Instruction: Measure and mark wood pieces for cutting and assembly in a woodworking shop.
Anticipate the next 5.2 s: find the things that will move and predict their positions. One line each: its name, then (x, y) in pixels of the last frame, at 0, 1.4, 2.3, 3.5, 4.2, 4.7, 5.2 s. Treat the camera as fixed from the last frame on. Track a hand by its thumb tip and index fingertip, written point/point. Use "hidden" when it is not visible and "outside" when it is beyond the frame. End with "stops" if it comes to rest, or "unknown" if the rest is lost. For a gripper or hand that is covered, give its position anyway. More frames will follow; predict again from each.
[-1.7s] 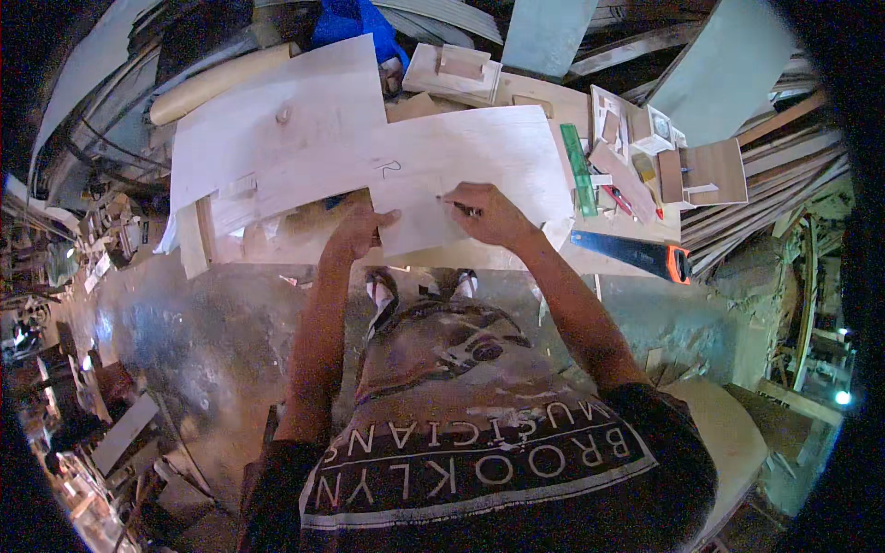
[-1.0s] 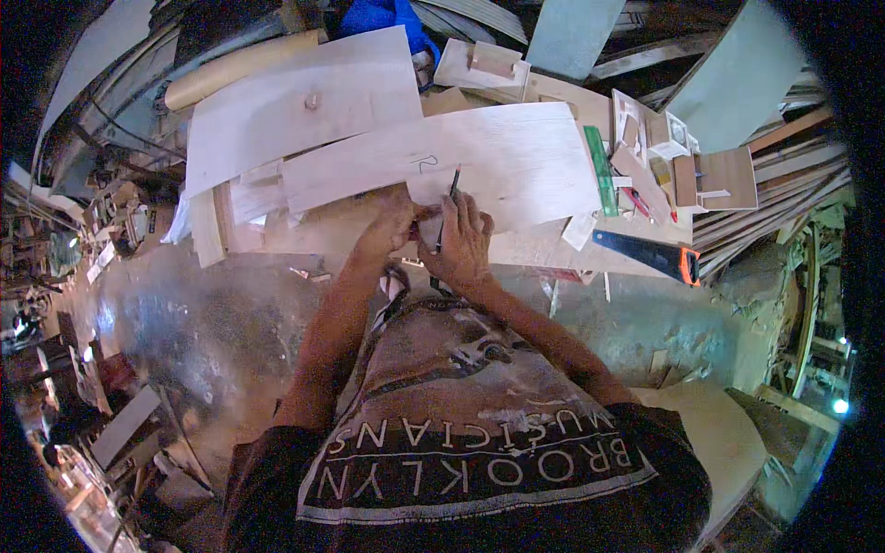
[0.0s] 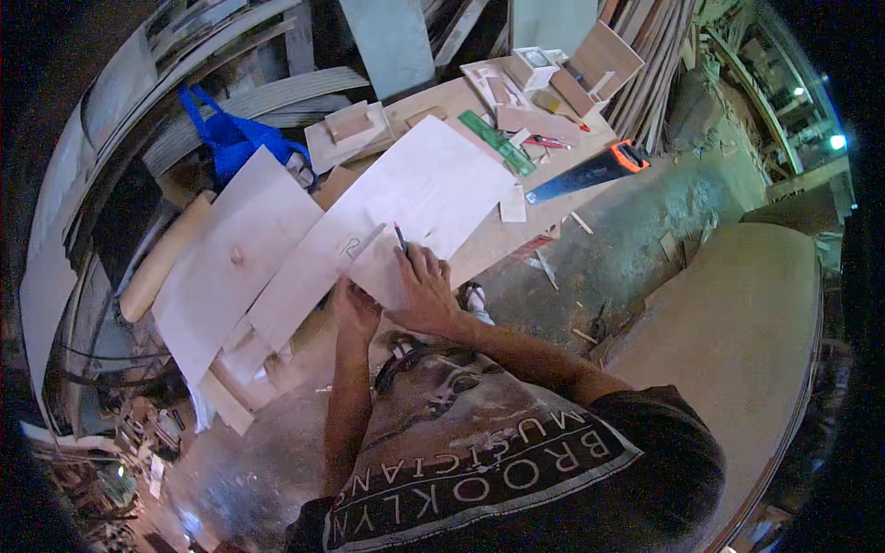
long notched plywood sheet marked RAK: (387, 221) (249, 254) (239, 266) (235, 284) (265, 279) (425, 200) (478, 146)
small square plywood piece: (380, 267) (442, 207) (447, 175) (455, 180) (455, 180) (455, 180) hidden
dark pencil: (402, 243) (479, 190) (493, 184) (492, 237) (394, 257) (526, 163) (573, 157)
green plastic ruler: (496, 142) (496, 142) (496, 142) (496, 142) (496, 142) (496, 142) (550, 143)
left hand: (351, 269)/(366, 259) (220, 308)/(220, 313) (218, 338)/(201, 331) (214, 364)/(208, 359) (227, 384)/(236, 373) (374, 314)/(362, 305) (453, 216)/(447, 214)
right hand: (393, 304)/(409, 245) (434, 259)/(473, 193) (460, 201)/(486, 180) (475, 255)/(491, 239) (390, 289)/(415, 239) (526, 174)/(530, 169) (569, 168)/(568, 175)

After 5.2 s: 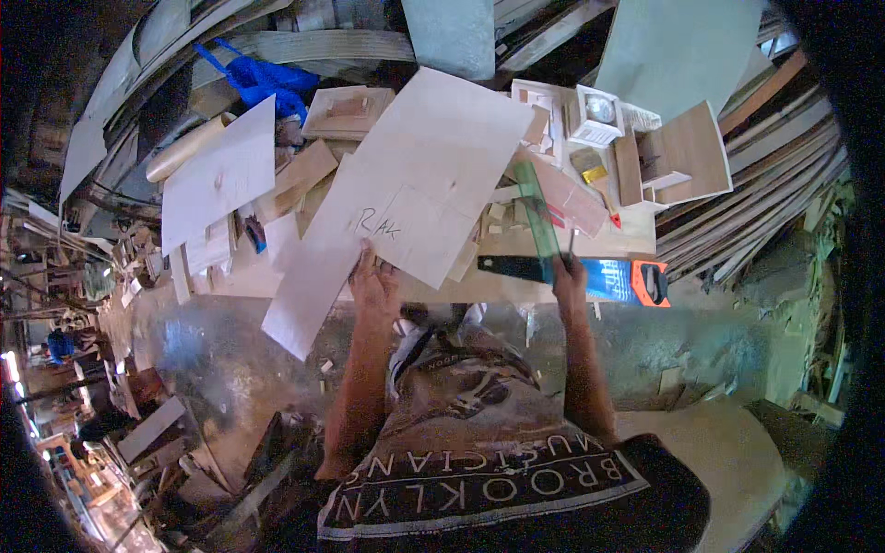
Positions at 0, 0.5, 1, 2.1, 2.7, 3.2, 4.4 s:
long notched plywood sheet marked RAK: (415, 187) (459, 185) (488, 195) (493, 196) (501, 181) stops
dark pencil: (571, 246) (632, 343) (622, 372) (497, 251) (504, 236) (498, 240) (499, 246)
green plastic ruler: (536, 218) (619, 298) (613, 321) (470, 213) (476, 193) (472, 201) (476, 205)
left hand: (364, 243)/(370, 235) (380, 202)/(390, 199) (426, 187)/(432, 188) (455, 220)/(461, 184) (457, 195)/(460, 166) (475, 215)/(474, 176) (477, 218)/(476, 175)
right hand: (556, 255)/(553, 262) (615, 340)/(610, 342) (608, 367)/(603, 370) (482, 256)/(486, 260) (489, 234)/(486, 242) (481, 246)/(477, 251) (485, 253)/(482, 256)

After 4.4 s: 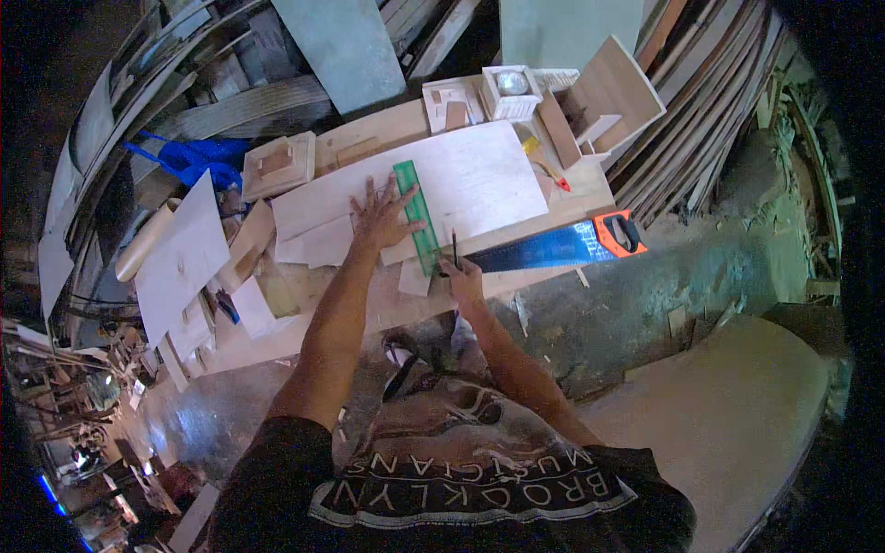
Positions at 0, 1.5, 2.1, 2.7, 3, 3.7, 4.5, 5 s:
dark pencil: (455, 249) (456, 251) (463, 247) (448, 254) (447, 253) (431, 200) (432, 201) (457, 243)
right hand: (443, 260)/(441, 264) (444, 261)/(441, 264) (463, 258)/(465, 255) (457, 267)/(454, 258) (453, 267)/(452, 258) (439, 215)/(439, 213) (441, 214)/(443, 211) (467, 255)/(470, 244)

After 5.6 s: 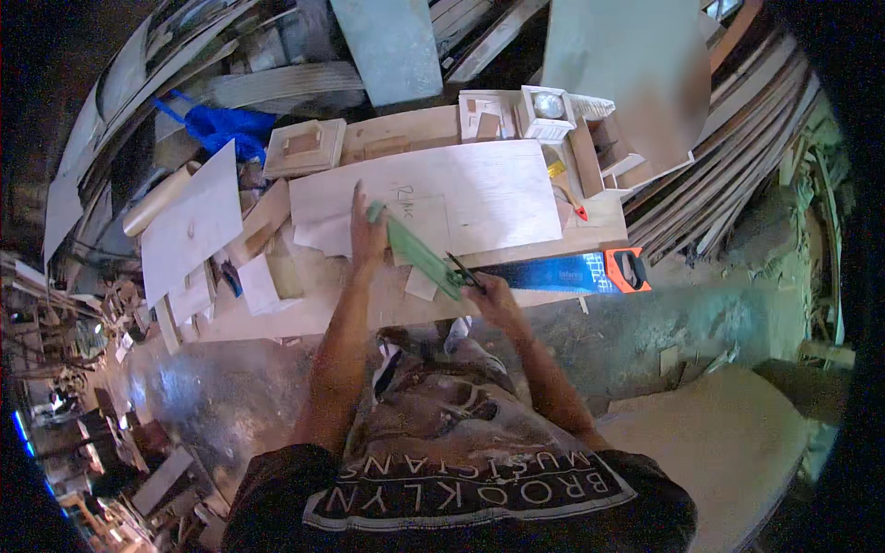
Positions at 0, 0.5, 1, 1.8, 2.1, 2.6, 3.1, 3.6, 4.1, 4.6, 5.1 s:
long notched plywood sheet marked RAK: (442, 194) (442, 194) (447, 191) (396, 185) (400, 177) (413, 162) stops
dark pencil: (463, 270) (509, 195) (580, 309) (587, 291) (564, 285) (454, 261) (426, 253) (421, 256) (415, 259) stops
green plastic ruler: (416, 252) (447, 226) (506, 304) (509, 297) (489, 285) (418, 223) (405, 218) stops
left hand: (391, 210)/(370, 185) (383, 224)/(377, 221) (416, 161)/(407, 149) (337, 198)/(335, 202) (353, 201)/(352, 206) (375, 202)/(363, 188) (407, 217)/(395, 175) (402, 223)/(398, 177) stops
right hand: (466, 284)/(469, 287) (504, 207)/(506, 217) (574, 318)/(568, 321) (578, 304)/(574, 313) (557, 301)/(556, 307) (437, 273)/(441, 273) (423, 261)/(427, 261) (420, 265)/(424, 262) (417, 270)/(419, 260) stops

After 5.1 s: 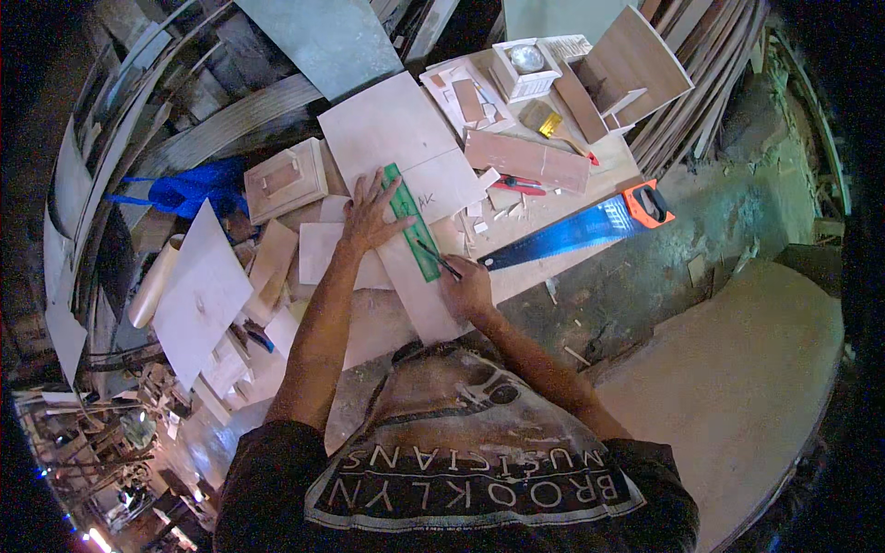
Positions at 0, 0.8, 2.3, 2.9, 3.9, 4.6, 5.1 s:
dark pencil: (438, 259) (437, 259) (437, 261) (440, 241) (436, 232) (435, 232) (417, 193)
right hand: (447, 272)/(445, 258) (446, 271)/(443, 259) (444, 272)/(442, 258) (452, 259)/(449, 242) (451, 258)/(444, 241) (451, 259)/(443, 240) (430, 206)/(429, 203)

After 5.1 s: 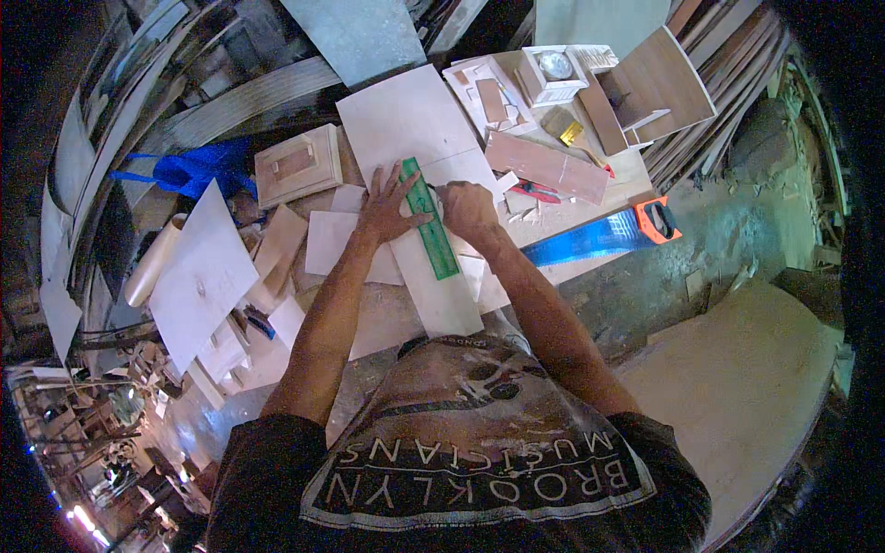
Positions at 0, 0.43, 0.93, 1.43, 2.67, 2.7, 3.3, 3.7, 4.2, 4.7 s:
dark pencil: (434, 189) (427, 170) (486, 157) (436, 160) (426, 155) (427, 155) (420, 156) (422, 154) (438, 184) (451, 216)
right hand: (446, 203)/(445, 201) (444, 186)/(437, 181) (481, 164)/(477, 164) (436, 160)/(434, 158) (427, 159)/(424, 159) (427, 158)/(422, 157) (417, 158)/(419, 159) (415, 154)/(421, 159) (436, 183)/(439, 185) (454, 218)/(452, 218)

